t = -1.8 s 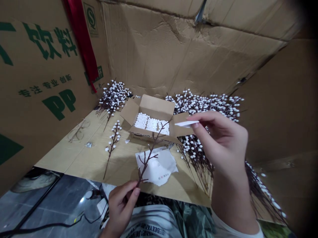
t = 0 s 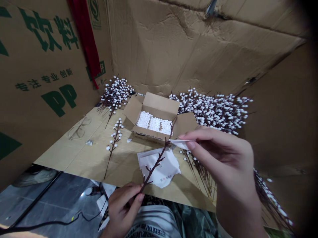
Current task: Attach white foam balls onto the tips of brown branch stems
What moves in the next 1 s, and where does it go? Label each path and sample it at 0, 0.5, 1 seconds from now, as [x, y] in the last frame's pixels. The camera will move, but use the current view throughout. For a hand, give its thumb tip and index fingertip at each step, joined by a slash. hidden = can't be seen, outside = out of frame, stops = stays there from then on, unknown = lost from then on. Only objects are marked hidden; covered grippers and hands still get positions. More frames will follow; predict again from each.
brown branch stem: [159, 160] [160, 159] [167, 160]
folded white paper strip: [180, 143] [184, 135] [196, 140]
right hand: [184, 143]/[179, 141] [193, 138]/[185, 137] [209, 141]/[199, 143]

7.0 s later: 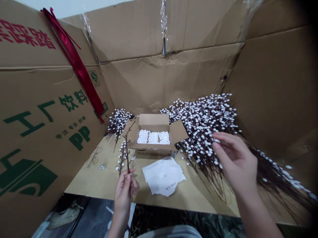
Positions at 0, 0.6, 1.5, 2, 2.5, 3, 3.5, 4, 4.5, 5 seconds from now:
brown branch stem: [127, 149] [130, 148] [144, 153] [145, 156] [153, 162] [155, 164] [155, 164] [158, 153] [150, 151] [145, 152]
white foam ball: hidden hidden hidden [156, 174] [158, 176] [157, 178] [156, 180] [157, 173] [153, 172] [146, 175]
left hand: [131, 175]/[133, 173] [133, 171]/[137, 169] [146, 172]/[152, 186] [153, 177]/[153, 193] [154, 178]/[153, 190] [156, 180]/[154, 193] [156, 177]/[157, 194] [159, 179]/[154, 164] [150, 172]/[149, 170] [141, 172]/[141, 171]
right hand: [212, 144]/[210, 138] [159, 143]/[159, 139] [165, 153]/[167, 157] [155, 174]/[154, 172] [158, 177]/[155, 177] [158, 178]/[154, 180] [157, 179]/[154, 182] [158, 174]/[154, 174] [159, 173]/[157, 172] [161, 142]/[162, 139]

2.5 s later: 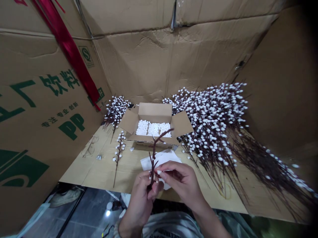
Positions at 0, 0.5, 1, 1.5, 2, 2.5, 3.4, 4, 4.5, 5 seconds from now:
brown branch stem: [154, 155] [156, 158] [155, 158] [159, 146] [150, 143] [144, 144] [158, 153] [177, 168] [179, 179] [187, 186]
white foam ball: [159, 172] [158, 174] [157, 176] [158, 169] [153, 167] [144, 168] [147, 183] [156, 199] [161, 204] [165, 207]
white foam ball: hidden hidden hidden hidden hidden hidden hidden [161, 178] [164, 184] [166, 189]
left hand: [155, 173]/[153, 186] [156, 175]/[153, 188] [157, 173]/[157, 190] [160, 175]/[154, 158] [149, 166]/[148, 164] [139, 166]/[140, 164] [144, 172]/[147, 174] [161, 185]/[160, 190] [165, 189]/[165, 195] [166, 194]/[166, 199]
right hand: [158, 173]/[155, 173] [159, 175]/[154, 176] [158, 175]/[154, 179] [159, 169]/[155, 170] [160, 168]/[158, 166] [162, 132]/[162, 129] [156, 128]/[156, 126] [161, 181]/[160, 175] [166, 188]/[165, 184] [172, 195]/[165, 188]

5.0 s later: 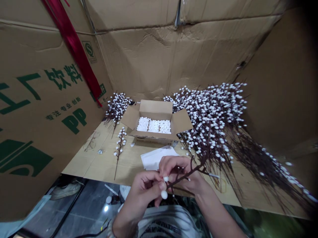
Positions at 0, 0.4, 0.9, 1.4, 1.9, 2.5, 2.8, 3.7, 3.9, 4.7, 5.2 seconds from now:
brown branch stem: [185, 176] [167, 155] [149, 147] [147, 147] [149, 147] [142, 146] [147, 152] [157, 159] stops
white foam ball: [164, 194] [154, 183] [147, 175] [149, 176] hidden hidden hidden hidden hidden hidden hidden
white foam ball: [166, 178] [152, 168] [140, 166] [139, 170] [140, 171] [136, 171] [138, 175] [145, 180] [145, 179] [146, 178] [146, 177]
white foam ball: hidden hidden hidden hidden hidden [161, 117] [154, 165] [156, 168] stops
left hand: [166, 182]/[165, 187] [155, 172]/[159, 167] [146, 164]/[154, 172] [147, 164]/[150, 167] [148, 165]/[150, 169] [145, 162]/[146, 169] [147, 163]/[148, 169] [149, 169]/[151, 170] [150, 169]/[152, 170] [152, 168]/[154, 169] [152, 168]/[155, 171]
right hand: [171, 183]/[164, 177] [168, 120]/[163, 120] [157, 129]/[157, 125] [156, 128]/[156, 124] [157, 126]/[157, 122] [159, 119]/[156, 122] [155, 166]/[146, 163] [159, 170]/[152, 172] stops

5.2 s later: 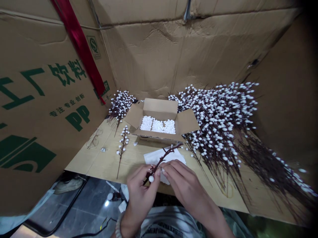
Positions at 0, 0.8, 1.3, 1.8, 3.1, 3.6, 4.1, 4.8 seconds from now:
brown branch stem: [161, 160] [150, 159] [152, 161] [162, 162] [153, 180] [158, 175] [160, 170] [158, 169]
white foam ball: [151, 178] [147, 180] [148, 183] [151, 182] [146, 199] [149, 196] [151, 195] [149, 192]
white foam ball: [162, 170] [162, 170] [164, 173] [169, 172] [170, 173] [169, 174] [168, 174] [166, 175]
left hand: [157, 170]/[160, 172] [156, 168]/[158, 175] [158, 170]/[160, 176] [162, 173]/[161, 168] [161, 180]/[160, 192] [164, 179]/[161, 190] [165, 177]/[162, 189] [162, 175]/[158, 185]
right hand: [165, 171]/[156, 173] [164, 172]/[159, 172] [164, 174]/[161, 174] [169, 173]/[167, 171] [170, 175]/[168, 171] [170, 175]/[168, 173] [170, 175]/[169, 174] [166, 177]/[165, 176]

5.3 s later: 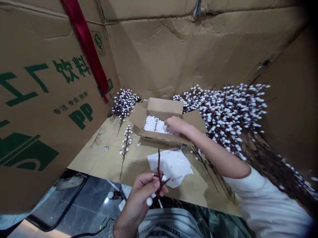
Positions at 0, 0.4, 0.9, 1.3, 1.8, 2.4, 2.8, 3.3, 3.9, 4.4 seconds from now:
brown branch stem: [160, 177] [153, 173] [158, 175] [177, 187] [181, 192] [184, 191] [185, 190] [158, 158] [151, 159] [152, 160]
white foam ball: [149, 201] [143, 196] [149, 199] [160, 202] [161, 203] [163, 202] [164, 201] [154, 183] [160, 175] [161, 177]
white foam ball: [164, 178] [157, 173] [159, 173] [160, 172] [162, 175] [163, 175] [163, 175] [146, 174] [142, 170] [142, 173]
white foam ball: hidden hidden hidden [169, 172] [169, 177] [168, 178] [168, 178] [156, 172] [144, 166] [145, 169]
left hand: [162, 181]/[162, 188] [155, 178]/[152, 184] [156, 175]/[156, 180] [162, 178]/[165, 185] [164, 179]/[167, 189] [166, 177]/[173, 184] [167, 178]/[173, 185] [156, 167]/[156, 168] [154, 166]/[150, 166] [153, 167]/[153, 166]
right hand: [166, 127]/[165, 125] [163, 129]/[163, 126] [172, 119]/[170, 119] [170, 176]/[169, 170] [171, 180]/[170, 176] [169, 183]/[169, 179] [168, 181]/[168, 182] [178, 123]/[173, 121] [169, 127]/[170, 126] [167, 163]/[166, 160]

